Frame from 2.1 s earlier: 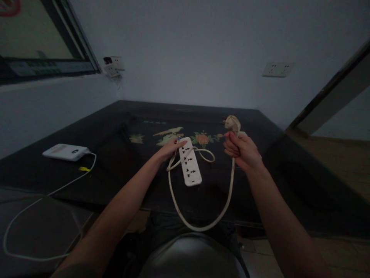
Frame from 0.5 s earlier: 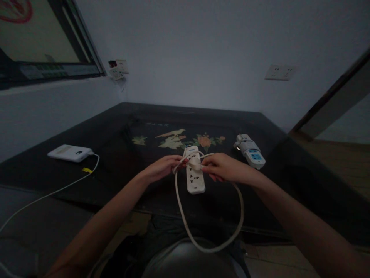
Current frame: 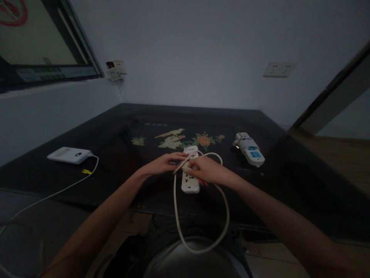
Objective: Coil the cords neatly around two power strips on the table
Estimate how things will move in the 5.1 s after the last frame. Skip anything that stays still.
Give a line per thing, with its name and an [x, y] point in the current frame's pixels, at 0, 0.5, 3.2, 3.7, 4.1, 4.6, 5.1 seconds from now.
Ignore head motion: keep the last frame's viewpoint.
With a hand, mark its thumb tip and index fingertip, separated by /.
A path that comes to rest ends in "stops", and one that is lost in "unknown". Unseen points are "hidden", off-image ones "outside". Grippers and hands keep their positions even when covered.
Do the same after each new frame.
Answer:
left hand: [181, 169]/[189, 161] [179, 165]/[183, 161] [71, 116]/[62, 122] [117, 123]/[117, 121] [142, 147]/[145, 144] [148, 153]/[154, 153] [156, 157]/[161, 155]
right hand: [188, 171]/[189, 176] [185, 167]/[180, 164] [193, 153]/[184, 151] [187, 140]/[186, 141] [189, 141]/[189, 142] [199, 134]/[197, 137] [200, 139]/[198, 135]

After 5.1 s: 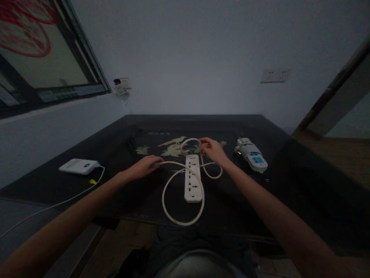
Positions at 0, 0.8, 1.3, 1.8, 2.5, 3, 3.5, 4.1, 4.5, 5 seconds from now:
white power strip with cord and plug: [193, 178] [192, 180] [192, 179] [193, 177] [186, 168] [187, 167] [185, 153] [170, 155] [169, 176] [175, 178]
left hand: [159, 166]/[164, 164] [197, 162]/[210, 156] [188, 177]/[194, 169] [203, 201]/[195, 172] [186, 185]/[182, 167] [181, 197]/[173, 164] [182, 181]/[176, 155] [170, 172]/[167, 153] [170, 194]/[170, 174] [183, 199]/[179, 181]
right hand: [201, 147]/[199, 143] [225, 149]/[225, 155] [226, 160]/[229, 163] [228, 165]/[229, 160] [181, 219]/[183, 209] [186, 170]/[185, 157] [171, 180]/[169, 170] [182, 200]/[176, 197] [213, 192]/[207, 186] [207, 200]/[200, 190]

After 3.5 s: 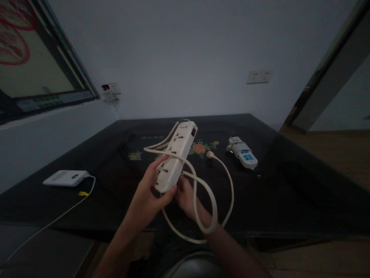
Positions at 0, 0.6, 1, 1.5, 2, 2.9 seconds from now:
white power strip with cord and plug: [176, 156] [161, 159] [162, 180] [168, 182] [167, 183] [158, 186]
left hand: [174, 184]/[167, 158] [163, 176]/[159, 157] [165, 199]/[164, 178] [178, 203]/[173, 184] [172, 211]/[170, 190] [196, 134]/[199, 136]
right hand: [163, 184]/[162, 175] [174, 203]/[168, 201] [205, 193]/[199, 187] [199, 201]/[193, 191] [201, 207]/[196, 194] outside

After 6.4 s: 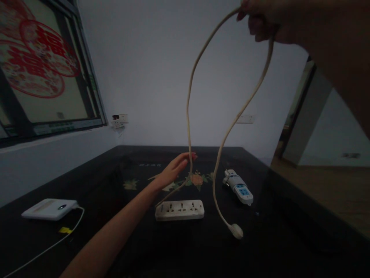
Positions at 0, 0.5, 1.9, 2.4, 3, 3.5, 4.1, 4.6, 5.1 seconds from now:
white power strip with cord and plug: [180, 210] [184, 214] [184, 216] [148, 200] [115, 158] [56, 108] [134, 102] [163, 135] [159, 142]
left hand: [186, 160]/[193, 155] [185, 43]/[190, 49] [170, 236]/[168, 206] [140, 190]/[138, 184] [86, 144]/[108, 140] [31, 75]/[49, 79] [120, 64]/[141, 47] [156, 115]/[172, 91] [165, 127]/[163, 109]
right hand: [241, 3]/[238, 21] outside unknown

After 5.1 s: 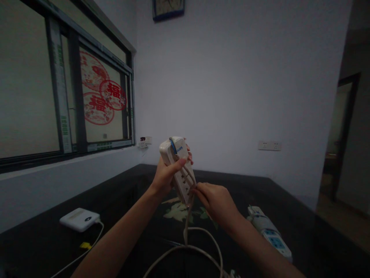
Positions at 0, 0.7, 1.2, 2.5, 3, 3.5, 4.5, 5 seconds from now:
white power strip with cord and plug: [180, 170] [200, 193] [203, 185] [265, 124] [256, 102] [262, 114] [288, 164] [282, 256]
left hand: [186, 160]/[186, 143] [217, 189]/[203, 146] [197, 191]/[191, 152] [185, 123]/[180, 121] [230, 176]/[226, 179] [258, 258]/[259, 263] [200, 191]/[202, 194] [164, 190]/[171, 183]
right hand: [193, 191]/[197, 199] [206, 177]/[204, 168] [202, 175]/[208, 167] [274, 104]/[280, 108] unknown

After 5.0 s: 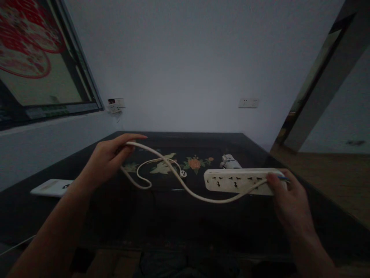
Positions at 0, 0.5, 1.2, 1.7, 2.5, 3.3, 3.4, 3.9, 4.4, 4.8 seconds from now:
white power strip with cord and plug: [244, 181] [238, 191] [223, 195] [216, 199] [212, 202] [214, 212] stops
left hand: [136, 147]/[144, 140] [152, 191]/[166, 177] [197, 208]/[198, 202] [192, 205]/[190, 196] [193, 198]/[188, 208] [192, 203]/[191, 202] [191, 208]/[189, 196] [189, 205]/[186, 200] [192, 207]/[191, 199] [194, 206]/[192, 197]
right hand: [265, 172]/[268, 176] [258, 185]/[260, 190] [240, 186]/[244, 190] [233, 185]/[237, 188] [226, 197]/[222, 185] [219, 219]/[214, 214] [220, 218]/[214, 212] [219, 223]/[214, 213] [218, 218]/[214, 213] [218, 220]/[212, 211]

